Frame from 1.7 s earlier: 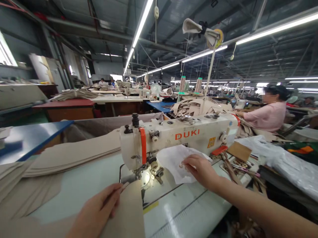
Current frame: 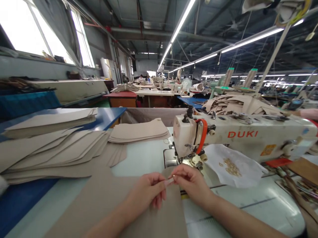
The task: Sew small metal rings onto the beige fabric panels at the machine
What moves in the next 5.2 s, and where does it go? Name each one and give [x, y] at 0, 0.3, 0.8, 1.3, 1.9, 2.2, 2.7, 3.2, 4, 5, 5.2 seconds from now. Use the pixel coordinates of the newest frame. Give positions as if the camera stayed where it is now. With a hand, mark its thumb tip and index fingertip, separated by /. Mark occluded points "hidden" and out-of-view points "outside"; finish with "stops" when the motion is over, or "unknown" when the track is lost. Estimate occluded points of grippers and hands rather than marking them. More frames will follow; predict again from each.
small gold metal ring: [173, 177] [172, 179] [172, 178] [171, 187] [170, 182] [169, 186] [168, 185] [169, 183] [170, 185] hidden hidden
small beige fabric tab: [168, 181] [169, 181] [169, 180] [173, 187] [166, 184] [167, 188] [167, 186] [169, 185] [169, 186] [174, 178] [176, 177]
left hand: [172, 181]/[166, 190] [171, 179]/[167, 187] [171, 181]/[168, 185] [172, 187]/[167, 188] [170, 179]/[168, 180] [171, 187]/[167, 187] [166, 189]/[164, 191] [171, 186]/[165, 185] [167, 186]/[164, 186] [171, 183]/[173, 181] [175, 180]/[176, 186]
right hand: [173, 178]/[173, 178] [176, 180]/[170, 181] [174, 181]/[175, 178] [173, 187]/[174, 183] [171, 182]/[172, 181] [170, 186]/[171, 186] [172, 189]/[173, 193] [172, 185]/[174, 188] [174, 185]/[173, 190] [178, 181]/[179, 182] [178, 180]/[180, 183]

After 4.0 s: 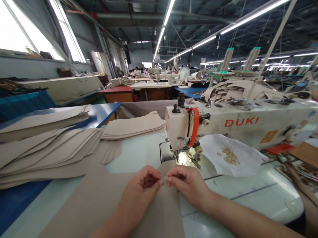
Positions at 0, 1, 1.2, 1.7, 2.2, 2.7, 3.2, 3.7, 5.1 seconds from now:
small beige fabric tab: [164, 181] [169, 172] [172, 171] [170, 175] [173, 175] [174, 175] [174, 175] [174, 175] [173, 172]
left hand: [162, 181]/[159, 181] [166, 178]/[168, 175] [170, 174]/[172, 180] [168, 174]/[172, 180] [170, 173]/[172, 180] [173, 171]/[175, 177] stops
right hand: [168, 180]/[167, 185] [174, 175]/[175, 176] [174, 174]/[176, 177] [190, 197]/[187, 197] [177, 197]/[178, 196] [177, 198]/[179, 197] [177, 197]/[177, 196] [177, 196]/[177, 196] [177, 190]/[176, 187]

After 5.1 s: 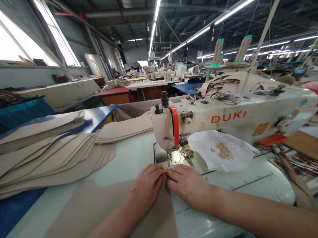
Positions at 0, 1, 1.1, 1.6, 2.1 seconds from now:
beige fabric panel: [114, 210] [130, 188] [129, 189] [129, 195] [129, 189]
small beige fabric tab: [165, 171] [170, 156] [170, 157] [170, 159] [170, 160]
left hand: [164, 173]/[167, 176] [169, 157]/[172, 159] [169, 157]/[172, 159] [167, 162]/[171, 159] [166, 165]/[170, 159]
right hand: [169, 189]/[169, 186] [174, 169]/[174, 168] [174, 170]/[174, 169] [174, 176]/[174, 174] [174, 178]/[174, 176]

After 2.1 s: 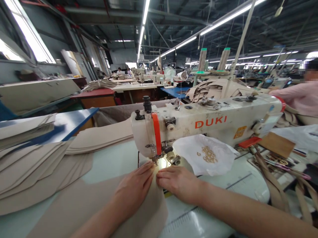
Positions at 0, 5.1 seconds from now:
beige fabric panel: [108, 207] outside
right hand: [160, 189]/[160, 187] [144, 237]/[125, 231]

